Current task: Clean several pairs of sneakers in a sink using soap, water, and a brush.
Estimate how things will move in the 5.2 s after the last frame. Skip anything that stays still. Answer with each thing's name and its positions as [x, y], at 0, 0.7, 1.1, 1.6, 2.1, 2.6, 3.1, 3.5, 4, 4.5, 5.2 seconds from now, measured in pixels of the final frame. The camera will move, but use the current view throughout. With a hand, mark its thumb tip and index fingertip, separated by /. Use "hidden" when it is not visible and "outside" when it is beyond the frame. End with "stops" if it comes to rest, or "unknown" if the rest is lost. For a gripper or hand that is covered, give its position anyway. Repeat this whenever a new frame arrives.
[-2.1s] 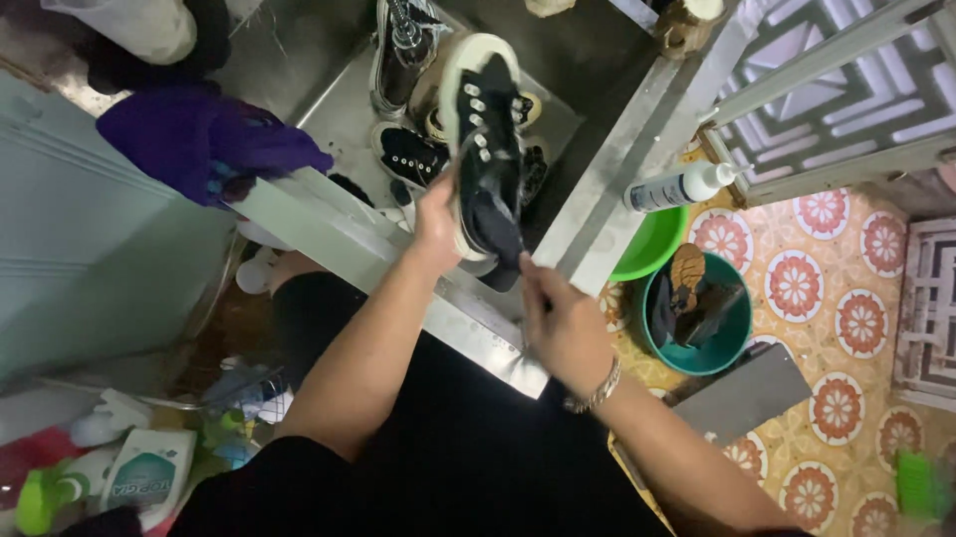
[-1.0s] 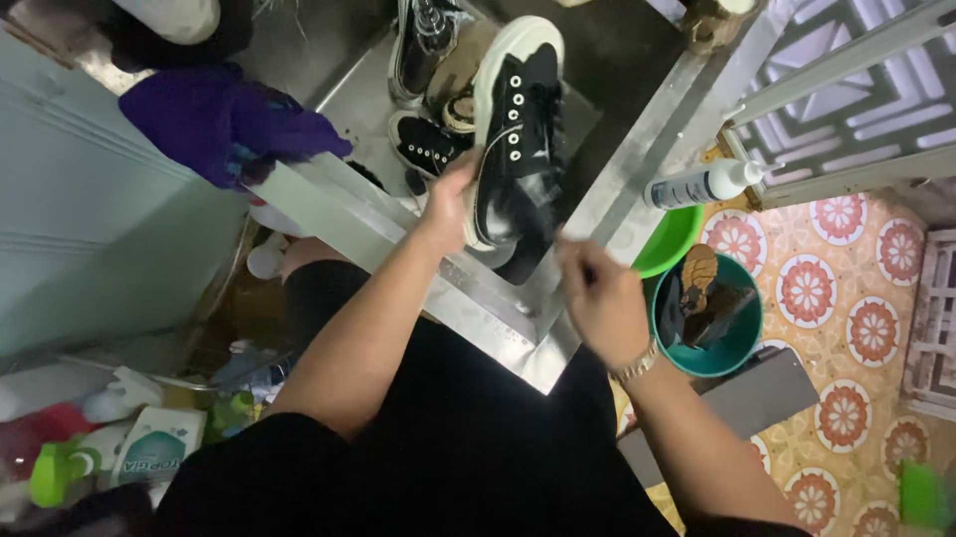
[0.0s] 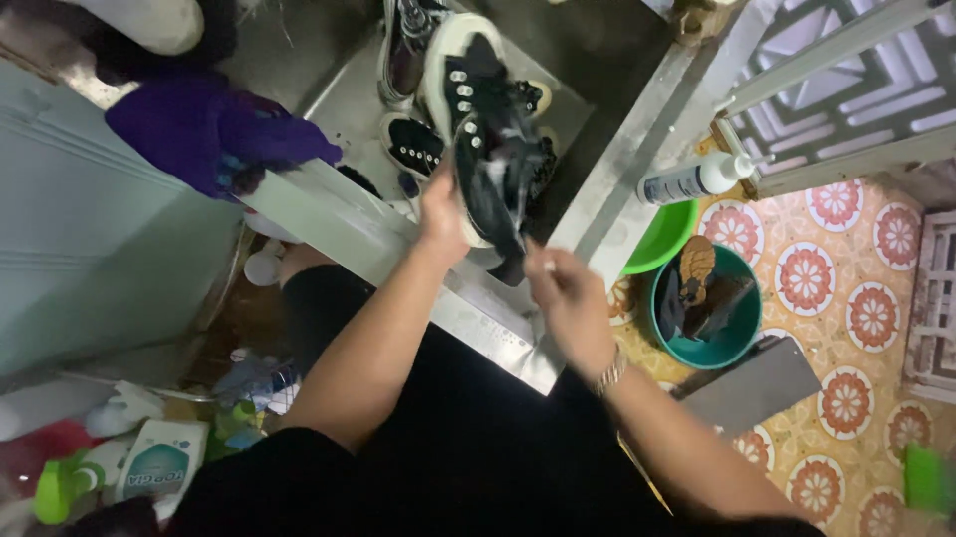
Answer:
black sneaker with white sole: [478, 131] [478, 123] [475, 129] [509, 159] [499, 133] [505, 164] [501, 161] [487, 138] [498, 147] [473, 138] [409, 121]
black scrub brush: [512, 231] [509, 218] [505, 234] [552, 190] [517, 216] [540, 182] [532, 182] [499, 201] [530, 175] [495, 202] [489, 221]
left hand: [459, 166]/[483, 152] [452, 161]/[483, 151] [446, 161]/[479, 148] [467, 174]/[496, 162] [468, 169]/[495, 159] [462, 179]/[489, 171] [463, 173]/[493, 166] [456, 168]/[491, 170] [452, 172]/[481, 162] [439, 160]/[471, 153] [381, 153]/[415, 138]
right hand: [533, 253]/[530, 247] [522, 253]/[526, 244] [522, 275]/[523, 257] [544, 233]/[549, 224] [526, 249]/[530, 224] [529, 222]/[530, 209] [525, 219]/[526, 210] [506, 228]/[506, 207] [525, 217]/[523, 210] [506, 234]/[508, 232] [483, 247]/[467, 237]

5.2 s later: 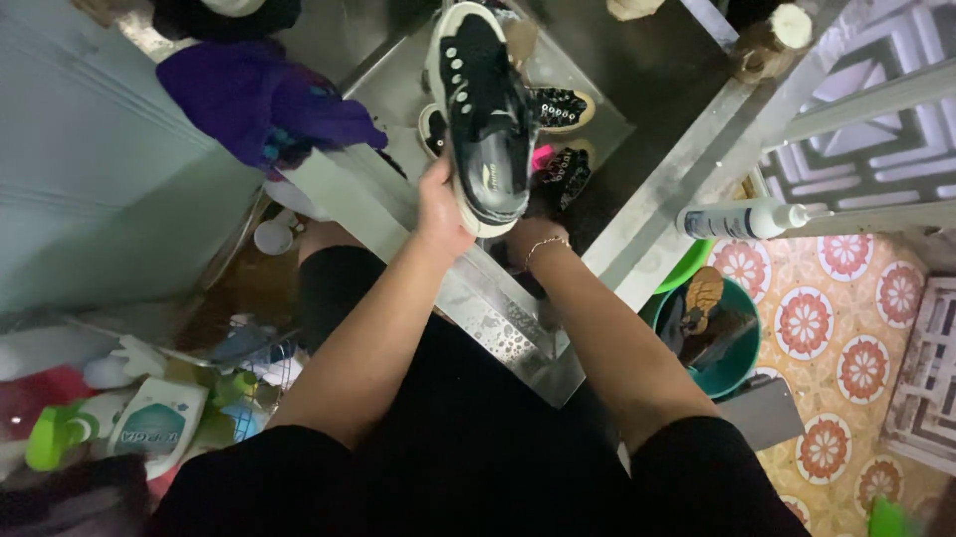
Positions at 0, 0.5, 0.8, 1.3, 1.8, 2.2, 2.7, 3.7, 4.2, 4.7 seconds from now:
black sneaker with white sole: [482, 119] [478, 127] [501, 136] [554, 149] [565, 156] [536, 137] [561, 165] [551, 167] [539, 142] [564, 174]
black scrub brush: [549, 228] [540, 237] [598, 207] [590, 208] [605, 182] [562, 219] [608, 177] [596, 176] [567, 211] [611, 178]
left hand: [449, 146]/[485, 136] [456, 144]/[483, 127] [478, 148]/[513, 143] [511, 169]/[547, 164] [525, 171]/[554, 162] [511, 162]/[539, 156] [523, 172]/[547, 169] [515, 171]/[546, 171] [508, 170]/[541, 165] [521, 184]/[551, 181]
right hand: [522, 250]/[506, 238] [563, 251]/[563, 238] [626, 248]/[626, 223] [589, 235]/[590, 221] [586, 222]/[589, 212] [575, 246]/[576, 233] [594, 221]/[598, 212] [583, 208]/[583, 199] [580, 232]/[580, 224] [592, 222]/[593, 219]

